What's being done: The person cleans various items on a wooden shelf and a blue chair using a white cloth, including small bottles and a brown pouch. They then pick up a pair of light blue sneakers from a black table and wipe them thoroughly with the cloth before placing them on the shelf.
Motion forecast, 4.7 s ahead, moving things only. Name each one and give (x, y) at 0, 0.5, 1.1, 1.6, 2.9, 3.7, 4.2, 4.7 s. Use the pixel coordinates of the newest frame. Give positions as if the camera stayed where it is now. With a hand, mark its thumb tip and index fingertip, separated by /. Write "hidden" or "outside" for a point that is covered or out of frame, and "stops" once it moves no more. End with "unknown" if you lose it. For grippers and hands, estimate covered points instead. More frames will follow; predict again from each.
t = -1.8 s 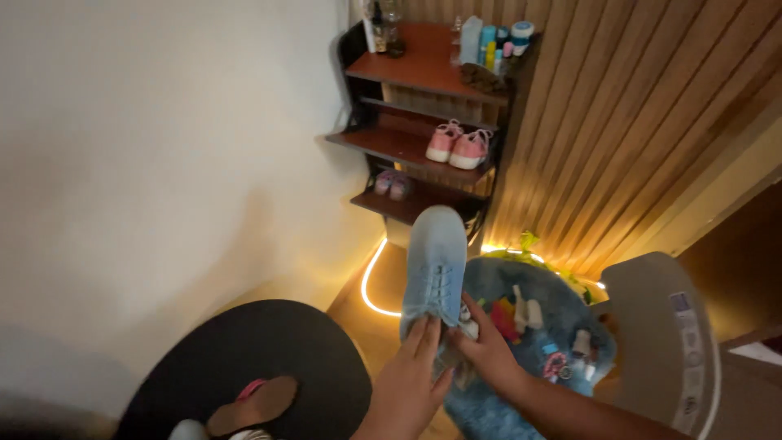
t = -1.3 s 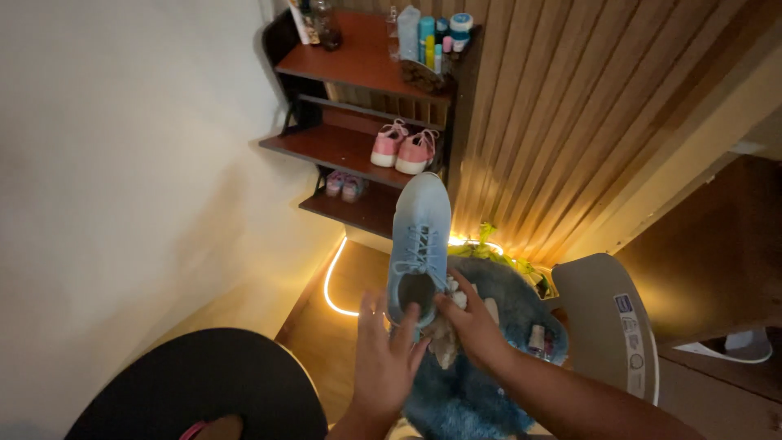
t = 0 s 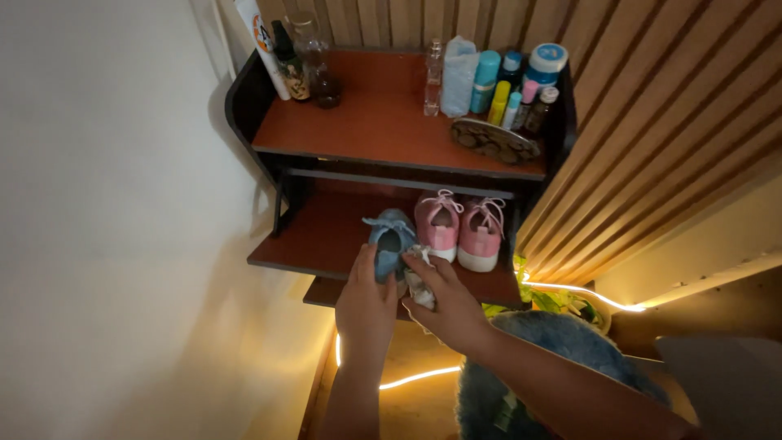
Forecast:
light blue sneaker: (391, 242) (401, 225) (399, 227) (379, 235) stops
white cloth: (419, 281) (423, 277) (424, 282) (439, 283) outside outside outside outside
left hand: (392, 274)/(374, 245) (401, 259)/(380, 231) (403, 256)/(381, 225) (415, 282)/(391, 244) outside outside outside outside
right hand: (404, 303)/(404, 254) (410, 288)/(410, 242) (413, 288)/(414, 250) (430, 301)/(438, 248) outside outside outside outside

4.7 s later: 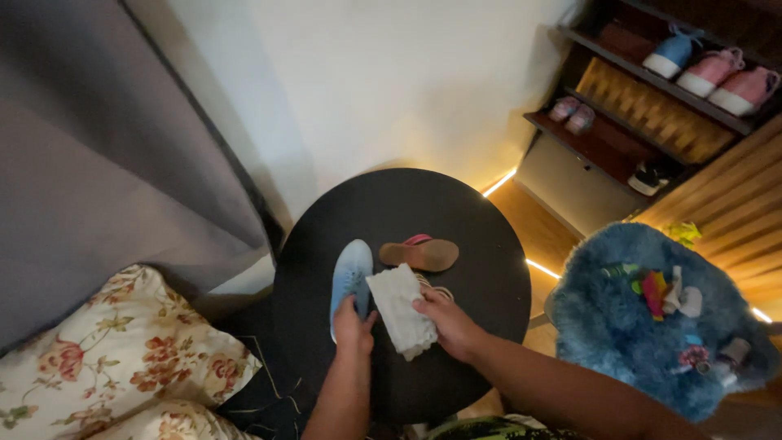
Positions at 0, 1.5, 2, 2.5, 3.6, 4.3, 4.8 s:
light blue sneaker: (351, 288) (473, 233) (510, 205) (556, 189) (645, 203) (636, 186) (587, 187)
white cloth: (401, 309) (556, 174) (539, 178) (555, 198) (741, 162) (732, 129) (662, 129)
left hand: (347, 298)/(351, 292) (475, 290)/(492, 273) (517, 270)/(519, 217) (520, 227)/(540, 214) (614, 268)/(616, 247) (603, 263)/(579, 240) (580, 250)/(570, 229)
right hand: (419, 304)/(410, 294) (541, 210)/(553, 167) (536, 229)/(536, 175) (563, 244)/(545, 196) (721, 185)/(760, 150) (711, 155)/(753, 112) (619, 177)/(682, 106)

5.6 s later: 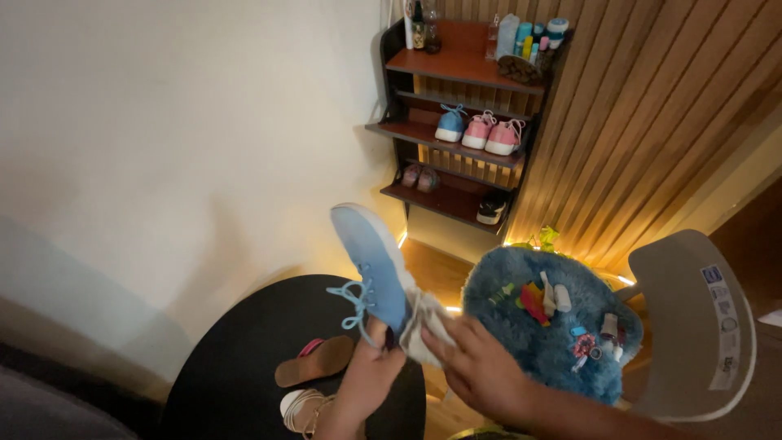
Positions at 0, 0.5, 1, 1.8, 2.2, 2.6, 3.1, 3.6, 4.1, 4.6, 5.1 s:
light blue sneaker: (376, 271) (371, 284) (414, 301) (403, 316) (402, 311) (397, 308) (394, 313) (426, 317) (408, 314) (414, 331) (386, 335)
white cloth: (426, 328) (434, 350) (452, 296) (457, 361) (457, 350) (448, 330) (454, 307) (461, 260) (458, 264) (440, 269) (390, 340)
left hand: (409, 349)/(410, 302) (375, 341)/(382, 299) (379, 323)/(403, 307) (379, 369)/(381, 345) (397, 386)/(393, 348) (388, 376)/(388, 346) (380, 379)/(378, 346) (402, 375)/(406, 357) (390, 364)/(394, 343) (389, 352)/(406, 339) (396, 373)/(409, 379)
right hand: (446, 368)/(424, 331) (443, 371)/(427, 355) (472, 324)/(451, 277) (462, 401)/(452, 373) (450, 386)/(430, 374) (453, 355)/(430, 354) (459, 344)/(444, 316) (476, 277)/(462, 253) (464, 305)/(457, 261) (455, 307)/(442, 269) (410, 376)/(378, 351)

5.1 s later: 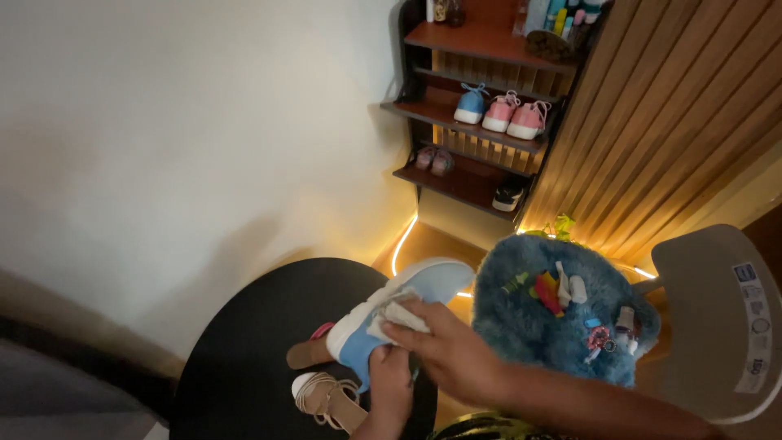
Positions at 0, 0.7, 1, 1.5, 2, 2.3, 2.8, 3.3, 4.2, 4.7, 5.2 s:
light blue sneaker: (393, 313) (375, 321) (381, 315) (396, 302) (411, 302) (402, 307) (404, 304) (420, 303) (415, 281) (408, 277) (405, 279)
white cloth: (398, 318) (422, 267) (431, 260) (459, 251) (458, 246) (408, 289) (402, 330) (457, 242) (443, 232) (437, 267) (446, 244)
left hand: (402, 350)/(415, 356) (406, 357)/(413, 351) (409, 361)/(412, 353) (352, 330)/(379, 330) (394, 330)/(414, 318) (374, 328)/(402, 309) (373, 323)/(397, 313) (408, 319)/(435, 311) (398, 335)/(414, 329) (416, 345)/(415, 352) (416, 357)/(430, 349)
right hand: (417, 354)/(386, 328) (443, 293)/(418, 275) (437, 274)/(421, 252) (460, 277)/(450, 250) (449, 270)/(461, 235) (415, 305)/(418, 281) (402, 344)/(400, 311) (449, 268)/(458, 225) (450, 269)/(427, 238) (453, 294)/(423, 261) (447, 276)/(438, 245)

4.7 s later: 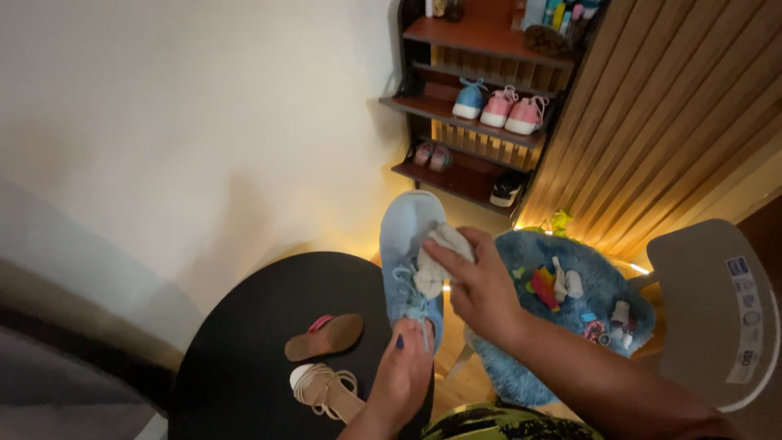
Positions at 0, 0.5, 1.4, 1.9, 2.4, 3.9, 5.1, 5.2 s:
light blue sneaker: (412, 269) (408, 272) (380, 273) (378, 280) (393, 275) (411, 283) (410, 292) (413, 289)
white cloth: (441, 258) (451, 234) (425, 331) (404, 333) (407, 322) (432, 269) (429, 278) (451, 234)
left hand: (420, 337)/(419, 344) (419, 349)/(433, 341) (385, 334)/(409, 312) (411, 354)/(407, 320) (426, 371)/(420, 326) (436, 359)/(445, 340) (434, 342)/(440, 334) (433, 333)/(442, 333)
right hand: (457, 286)/(427, 251) (452, 267)/(443, 236) (438, 354)/(415, 336) (424, 351)/(389, 330) (422, 342)/(390, 316) (440, 291)/(414, 261) (456, 296)/(418, 271) (460, 269)/(426, 241)

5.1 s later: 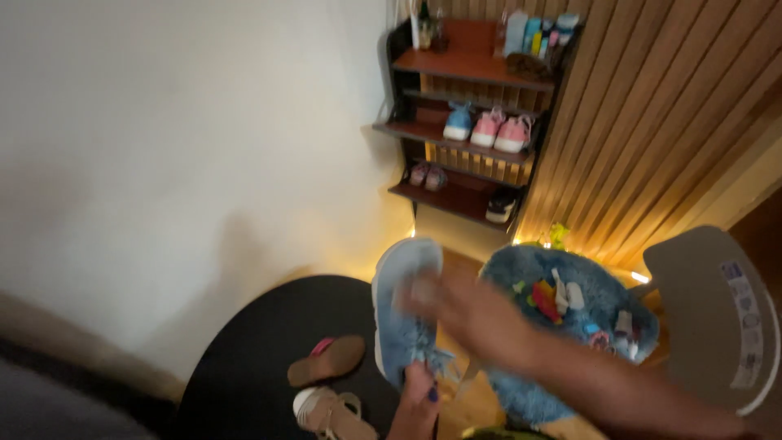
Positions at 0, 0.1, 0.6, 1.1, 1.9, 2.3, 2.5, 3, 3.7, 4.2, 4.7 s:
light blue sneaker: (407, 312) (410, 309) (414, 304) (402, 303) (420, 300) (438, 304) (435, 305) (439, 299) (492, 216) (510, 175) (502, 163)
white cloth: (415, 296) (434, 253) (435, 254) (427, 259) (459, 289) (480, 302) (480, 307) (479, 324) (523, 238) (536, 200) (521, 202)
left hand: (433, 361)/(439, 353) (432, 352)/(441, 352) (428, 340)/(436, 330) (412, 364)/(414, 362) (438, 369)/(445, 351) (447, 368)/(449, 361) (440, 369)/(446, 360) (446, 393)/(442, 347) (479, 272)/(473, 252) (502, 234)/(500, 222) (501, 210)/(498, 194)
right hand: (443, 312)/(404, 290) (444, 286)/(410, 261) (414, 288)/(406, 279) (421, 283)/(410, 262) (432, 324)/(459, 257) (455, 304)/(472, 267) (455, 307)/(465, 272) (476, 294)/(468, 286) (526, 209)/(508, 211) (534, 181)/(526, 175) (523, 181)/(511, 178)

